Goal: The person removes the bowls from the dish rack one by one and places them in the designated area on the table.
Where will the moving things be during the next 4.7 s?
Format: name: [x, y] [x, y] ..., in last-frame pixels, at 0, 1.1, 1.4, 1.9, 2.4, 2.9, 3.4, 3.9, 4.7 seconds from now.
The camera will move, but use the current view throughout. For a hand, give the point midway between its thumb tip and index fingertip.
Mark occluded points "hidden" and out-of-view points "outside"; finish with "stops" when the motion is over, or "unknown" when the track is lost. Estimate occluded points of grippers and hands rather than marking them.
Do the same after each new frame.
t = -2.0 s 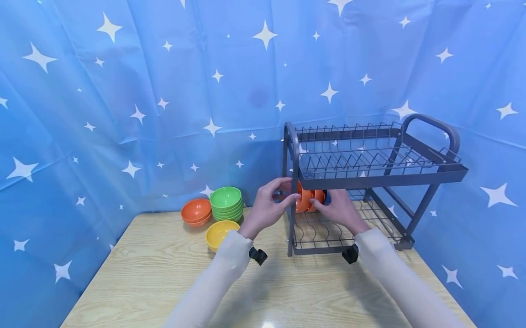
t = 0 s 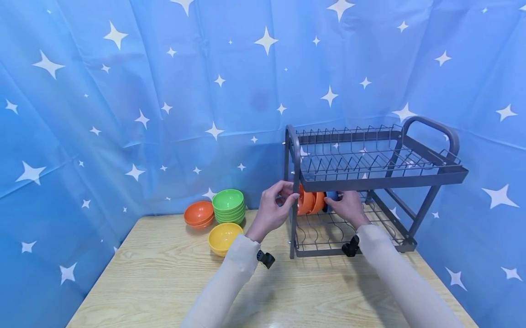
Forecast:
blue bowl: [330, 197] [338, 196] [335, 199] [328, 204] [326, 208] [321, 217] [309, 230] [297, 231] [268, 220]
left hand: [305, 192] [305, 191] [305, 191] [305, 191] [300, 196] [314, 229] [313, 251] [302, 255] [272, 242]
right hand: [336, 193] [351, 192] [354, 193] [353, 197] [352, 203] [345, 213] [332, 222] [321, 224] [307, 211]

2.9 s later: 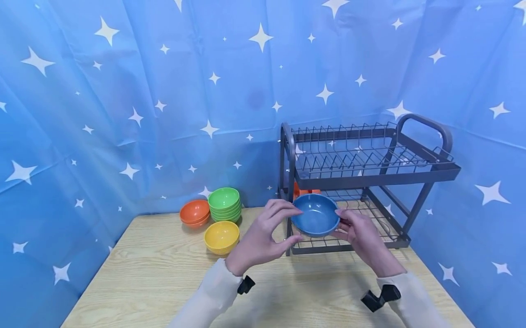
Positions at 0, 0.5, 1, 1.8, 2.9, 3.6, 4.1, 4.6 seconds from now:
blue bowl: [316, 215] [303, 228] [291, 229] [262, 219] [194, 213] [182, 234] [185, 243] [186, 243]
left hand: [309, 228] [308, 249] [297, 253] [267, 241] [204, 227] [194, 248] [197, 257] [198, 259]
right hand: [340, 211] [327, 219] [316, 222] [302, 209] [293, 195] stops

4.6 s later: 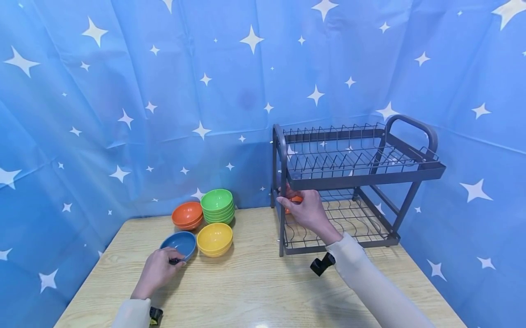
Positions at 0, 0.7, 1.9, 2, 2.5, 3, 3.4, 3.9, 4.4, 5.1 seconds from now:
left hand: [191, 262] [194, 250] [232, 218] [237, 216] [258, 206] [278, 198] [291, 190] stops
right hand: [286, 198] [286, 198] [286, 198] [286, 198] [294, 196] [306, 190] [313, 189] [315, 194] [314, 194] [321, 190]

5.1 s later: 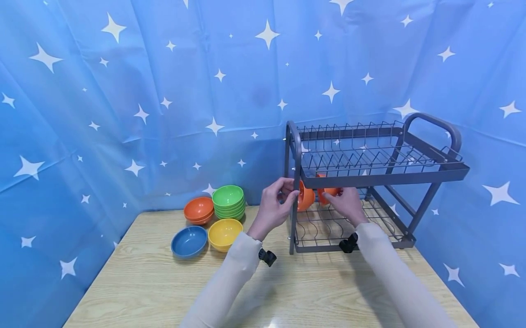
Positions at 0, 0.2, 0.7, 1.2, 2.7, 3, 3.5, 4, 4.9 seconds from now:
orange bowl: [326, 190] [329, 189] [326, 189] [320, 195] [308, 226] [303, 233] [295, 232] [274, 219] [222, 190]
left hand: [305, 188] [305, 188] [305, 188] [305, 188] [307, 235] [306, 252] [297, 258] [275, 244] [229, 206]
right hand: [334, 190] [337, 188] [340, 187] [341, 191] [332, 223] [324, 228] [318, 229] [313, 209] [302, 193]

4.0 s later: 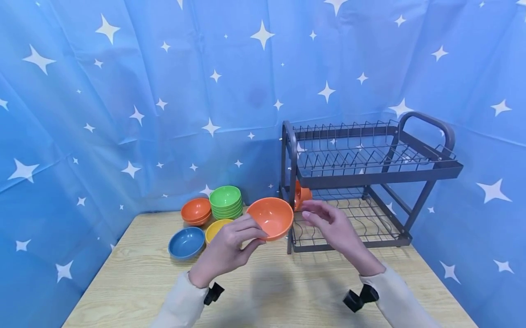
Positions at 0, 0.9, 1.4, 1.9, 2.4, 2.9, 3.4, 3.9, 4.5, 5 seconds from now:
orange bowl: [270, 219] [218, 191] [197, 189] [193, 195] [194, 204] [196, 208] stops
left hand: [272, 243] [226, 207] [207, 199] [203, 204] [205, 213] [206, 216] [209, 213] [218, 200] [246, 199] [276, 201]
right hand: [309, 208] [298, 192] stops

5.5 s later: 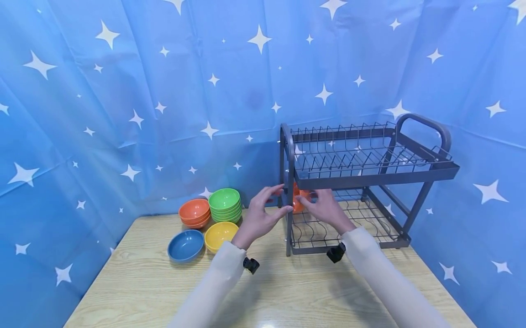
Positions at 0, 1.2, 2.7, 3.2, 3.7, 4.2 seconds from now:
orange bowl: [301, 198] [302, 198] [306, 192] [309, 196] [314, 204] [315, 210]
right hand: [304, 193] [309, 197] [322, 193] [327, 197] [334, 205] [339, 211]

